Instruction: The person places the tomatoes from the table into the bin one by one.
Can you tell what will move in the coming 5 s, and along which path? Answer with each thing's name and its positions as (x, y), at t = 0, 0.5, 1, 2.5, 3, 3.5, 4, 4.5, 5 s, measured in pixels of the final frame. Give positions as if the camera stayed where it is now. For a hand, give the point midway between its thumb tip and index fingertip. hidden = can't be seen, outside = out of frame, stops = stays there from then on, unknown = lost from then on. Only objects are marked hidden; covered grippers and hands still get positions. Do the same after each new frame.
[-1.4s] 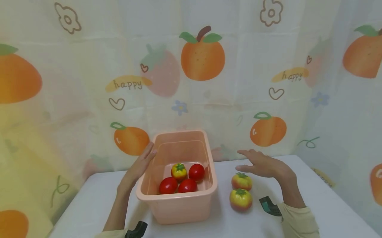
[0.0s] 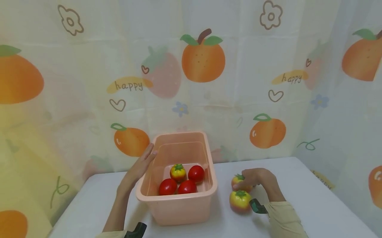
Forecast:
yellow-red tomato: (240, 183) (243, 166) (240, 150) hidden hidden hidden hidden hidden hidden
yellow-red tomato: (241, 202) (241, 202) (241, 202) (241, 202) (241, 202) (241, 202) (239, 201) (238, 185) hidden
right hand: (236, 185) (238, 166) (231, 151) (205, 158) (225, 178) (237, 196) (242, 202) (236, 186) unknown

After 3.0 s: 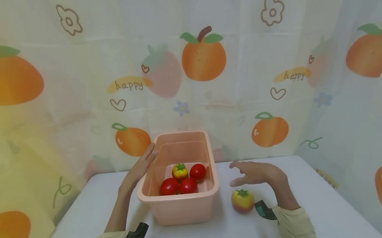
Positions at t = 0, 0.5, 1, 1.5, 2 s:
yellow-red tomato: (242, 201) (242, 201) (241, 200) (240, 185) hidden
right hand: (227, 178) (239, 196) (243, 201) (238, 185) unknown

